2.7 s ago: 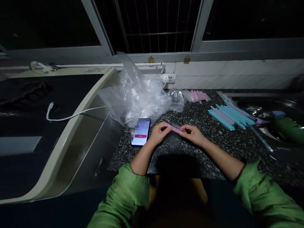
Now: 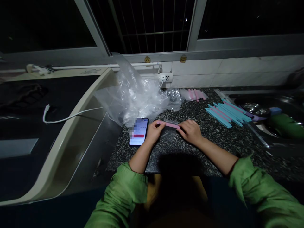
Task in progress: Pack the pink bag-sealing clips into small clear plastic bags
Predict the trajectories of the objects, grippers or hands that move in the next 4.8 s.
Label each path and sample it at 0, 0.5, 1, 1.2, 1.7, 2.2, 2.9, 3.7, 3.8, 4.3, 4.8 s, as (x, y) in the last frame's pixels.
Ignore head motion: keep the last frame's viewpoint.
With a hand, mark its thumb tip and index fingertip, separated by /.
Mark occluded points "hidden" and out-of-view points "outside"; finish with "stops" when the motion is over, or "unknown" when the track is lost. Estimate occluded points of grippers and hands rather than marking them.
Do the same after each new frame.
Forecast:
pink sealing clip with small clear bag: (170, 125) (177, 119) (194, 99) (197, 95) (194, 90) (193, 92) stops
left hand: (166, 123)/(165, 125) (173, 126)/(173, 128) (191, 111)/(189, 100) (193, 108)/(193, 98) (192, 101)/(191, 94) (191, 103)/(191, 97) (185, 122)/(186, 119) (163, 118)/(158, 110) (162, 117)/(156, 110) (160, 117)/(154, 108) (157, 111)/(157, 110)
right hand: (177, 129)/(178, 127) (184, 123)/(185, 123) (195, 108)/(196, 110) (198, 103)/(199, 104) (194, 97)/(197, 98) (194, 96)/(197, 98) (186, 112)/(188, 114) (164, 112)/(165, 113) (164, 112)/(165, 113) (162, 112)/(163, 113) (166, 110)/(166, 111)

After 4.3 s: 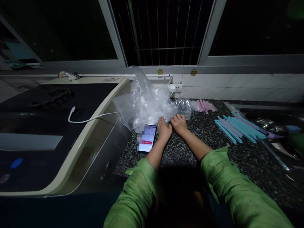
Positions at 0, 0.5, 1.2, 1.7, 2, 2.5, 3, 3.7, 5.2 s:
small clear plastic bag: hidden hidden (178, 133) (184, 137) (184, 136) (184, 134) (190, 133) (187, 135) (180, 131)
left hand: (168, 125)/(163, 116) (165, 119)/(165, 118) (172, 130)/(173, 133) (178, 134)/(179, 136) (176, 132)/(177, 134) (174, 130)/(175, 132) (180, 135)/(180, 136) (179, 132)/(180, 134) (171, 126)/(172, 128)
right hand: (171, 120)/(171, 121) (174, 119)/(174, 120) (185, 139)/(186, 136) (191, 142)/(189, 141) (192, 142)/(191, 142) (192, 141)/(193, 143) (202, 130)/(199, 132) (197, 136)/(196, 137) (189, 136)/(190, 136)

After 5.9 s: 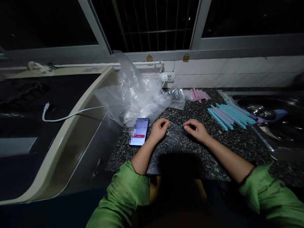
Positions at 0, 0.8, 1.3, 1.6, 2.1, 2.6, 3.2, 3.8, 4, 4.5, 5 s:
small clear plastic bag: (176, 130) (177, 134) (177, 139) (177, 138) (178, 138) (177, 137) (177, 137) (176, 139) (176, 139) (178, 134) (181, 133)
left hand: (168, 122)/(168, 124) (172, 125)/(171, 127) (177, 131)/(175, 133) (174, 128)/(174, 130) (175, 129)/(174, 131) (173, 127)/(172, 129) (174, 127)/(172, 129) (174, 129)/(173, 131) (175, 129)/(173, 131) (176, 130)/(174, 132) (178, 133)/(175, 135)
right hand: (184, 127)/(183, 128) (182, 129)/(182, 132) (182, 129)/(182, 132) (185, 125)/(185, 128) (182, 130)/(183, 132) (183, 128)/(184, 131) (183, 129)/(183, 131) (181, 132)/(182, 134) (181, 132)/(182, 135) (183, 129)/(184, 131) (184, 127)/(185, 129)

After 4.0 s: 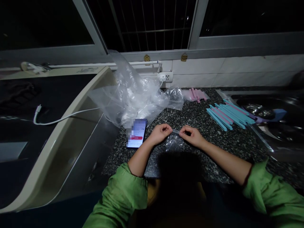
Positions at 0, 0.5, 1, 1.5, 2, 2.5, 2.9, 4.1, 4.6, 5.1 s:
small clear plastic bag: (174, 141) (176, 136) (179, 135) (180, 133) (181, 134) (181, 135) (176, 127) (174, 132) stops
pink sealing clip: hidden hidden hidden hidden hidden hidden hidden (217, 114) (217, 114) (210, 112)
left hand: (173, 130)/(172, 132) (174, 132)/(172, 134) (176, 134)/(173, 137) (176, 136)/(173, 138) (176, 137)/(173, 140) (178, 138)/(175, 140) (173, 129)/(172, 132) (171, 128)/(171, 131) (169, 129)/(170, 129) (170, 129)/(169, 126)
right hand: (179, 133)/(180, 136) (181, 130)/(182, 133) (182, 128)/(184, 130) (183, 126)/(185, 129) (185, 125)/(186, 128) (182, 127)/(184, 129) (183, 126)/(185, 129) (221, 117)/(221, 116) (220, 119)/(224, 119) (214, 116)/(215, 116)

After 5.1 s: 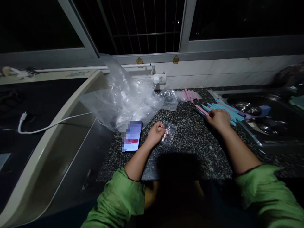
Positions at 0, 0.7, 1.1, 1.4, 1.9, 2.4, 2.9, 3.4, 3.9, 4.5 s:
small clear plastic bag: (168, 132) (169, 132) (170, 136) (159, 128) (167, 129) (170, 133) stops
pink sealing clip: (203, 111) (180, 123) (173, 129) stops
left hand: (166, 130)/(164, 127) (166, 129)/(166, 127) (168, 131)/(170, 130) (156, 124)/(157, 126) (164, 127)/(164, 129) (171, 131)/(171, 130) (173, 129)/(170, 131) (168, 124)/(169, 132) (167, 124)/(166, 131) (168, 125)/(166, 131)
right hand: (206, 115)/(208, 115) (184, 126)/(185, 126) (177, 132)/(178, 131) (178, 132)/(179, 131) (178, 132)/(179, 131) (177, 132)/(178, 130) (175, 133)/(176, 131) (176, 132)/(176, 131) stops

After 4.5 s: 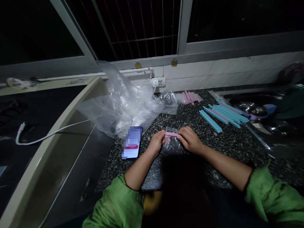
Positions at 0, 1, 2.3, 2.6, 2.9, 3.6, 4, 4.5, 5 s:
small clear plastic bag: (171, 139) (171, 139) (170, 138) (168, 136) (167, 136) (164, 135) (163, 135) (163, 135) (165, 137)
pink sealing clip: (173, 134) (173, 134) (175, 132) (179, 131) (180, 131) (183, 128) (183, 128) (183, 128) (185, 132)
left hand: (167, 130)/(166, 136) (167, 129)/(168, 136) (164, 127)/(166, 135) (162, 126)/(164, 133) (160, 125)/(163, 133) (155, 123)/(159, 131) (154, 124)/(158, 130) (155, 123)/(158, 130) (157, 125)/(160, 133)
right hand: (178, 137)/(175, 136) (178, 137)/(175, 135) (183, 132)/(182, 130) (187, 129)/(188, 128) (188, 128)/(189, 128) (190, 127)/(190, 126) (190, 127)/(191, 127) (190, 128)/(191, 127) (183, 133)/(184, 128)

